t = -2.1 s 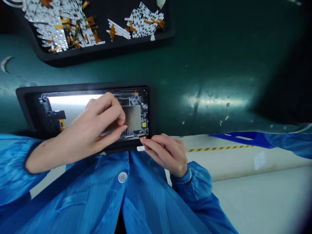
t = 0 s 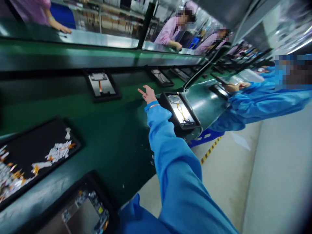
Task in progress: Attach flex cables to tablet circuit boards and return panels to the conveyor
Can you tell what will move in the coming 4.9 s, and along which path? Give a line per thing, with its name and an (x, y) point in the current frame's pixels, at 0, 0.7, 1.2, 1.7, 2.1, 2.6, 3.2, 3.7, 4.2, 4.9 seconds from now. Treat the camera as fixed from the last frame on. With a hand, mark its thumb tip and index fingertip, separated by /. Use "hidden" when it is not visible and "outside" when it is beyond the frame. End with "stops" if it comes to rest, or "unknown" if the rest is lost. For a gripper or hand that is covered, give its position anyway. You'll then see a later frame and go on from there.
tablet panel in black tray: hidden (128, 89) (136, 89) (144, 89) (144, 89) (144, 89) (144, 89) (144, 89) hidden hidden
tablet panel in black tray: (160, 77) (162, 73) (153, 59) outside outside outside stops
metal tweezers: hidden hidden (143, 99) (96, 141) (53, 155) (52, 159) (43, 161) (65, 189) hidden hidden
small white flex cable: hidden hidden hidden hidden hidden hidden hidden outside outside (64, 209)
right hand: (146, 83)/(144, 84) (160, 68)/(158, 70) (144, 78)/(150, 90) (87, 150)/(91, 152) (50, 165)/(53, 164) (43, 166)/(44, 166) (28, 174)/(24, 165) (49, 200)/(52, 198) (73, 199)/(72, 204) (74, 201)/(76, 203)

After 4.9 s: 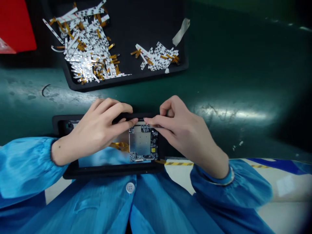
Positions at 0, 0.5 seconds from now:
small white flex cable: (140, 122) (147, 124)
left hand: (127, 125)/(135, 122) (135, 125)/(150, 119)
right hand: (152, 121)/(148, 124) (188, 96)/(177, 113)

